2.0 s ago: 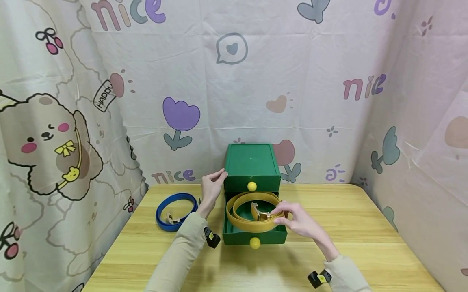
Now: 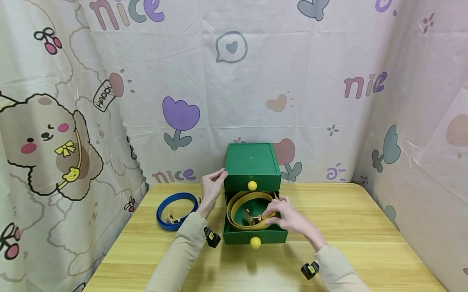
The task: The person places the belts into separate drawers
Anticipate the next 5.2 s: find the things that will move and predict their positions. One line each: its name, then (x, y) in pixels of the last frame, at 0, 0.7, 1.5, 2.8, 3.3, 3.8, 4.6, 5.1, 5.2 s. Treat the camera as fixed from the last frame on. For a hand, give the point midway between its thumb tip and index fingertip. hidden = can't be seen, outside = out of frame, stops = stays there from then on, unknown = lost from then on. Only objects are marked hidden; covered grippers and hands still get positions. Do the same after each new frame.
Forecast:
right hand: (260, 224) (260, 227) (262, 229) (261, 216) (263, 216) (259, 226) (252, 246) (251, 250) (250, 251)

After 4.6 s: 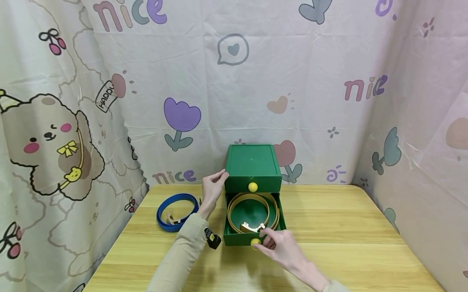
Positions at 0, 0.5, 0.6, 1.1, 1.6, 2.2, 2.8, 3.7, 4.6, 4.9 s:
green drawer with yellow knob: (255, 233) (255, 233) (255, 233) (255, 233) (255, 232) (255, 230) (255, 227) (255, 223) (254, 218) (254, 218)
right hand: (253, 247) (251, 251) (251, 251) (251, 251) (251, 250) (251, 248) (251, 244) (250, 238) (249, 232) (248, 231)

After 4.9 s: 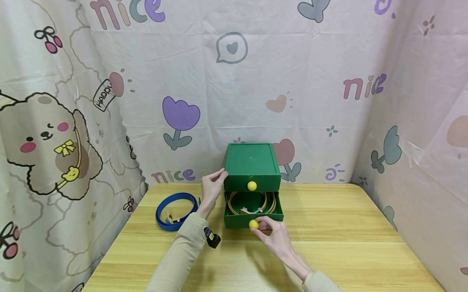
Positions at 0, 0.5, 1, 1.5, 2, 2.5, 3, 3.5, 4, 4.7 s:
green drawer with yellow knob: (253, 217) (253, 215) (252, 213) (252, 211) (252, 210) (252, 208) (252, 207) stops
right hand: (248, 230) (247, 228) (248, 227) (247, 224) (247, 221) (247, 219) (246, 218) (246, 216) (247, 214) (247, 211)

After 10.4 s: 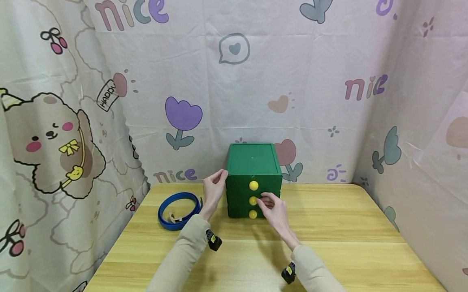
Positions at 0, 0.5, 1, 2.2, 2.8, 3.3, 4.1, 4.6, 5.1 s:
left hand: (220, 171) (213, 180) (223, 198) (249, 217) (252, 217) (251, 217) (252, 218) stops
right hand: (254, 200) (270, 183) (276, 170) stops

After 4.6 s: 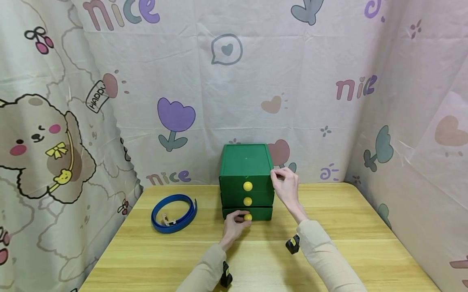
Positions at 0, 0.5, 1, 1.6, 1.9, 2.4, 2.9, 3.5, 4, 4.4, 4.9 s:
green drawer with yellow knob: (247, 214) (248, 215) (248, 216) (248, 217) (248, 218) (248, 219) (248, 220) (248, 221) (248, 222) stops
left hand: (246, 220) (246, 222) (246, 224) (246, 226) (246, 227) (246, 229) (245, 231) (245, 233) (245, 235) (246, 237) (245, 239)

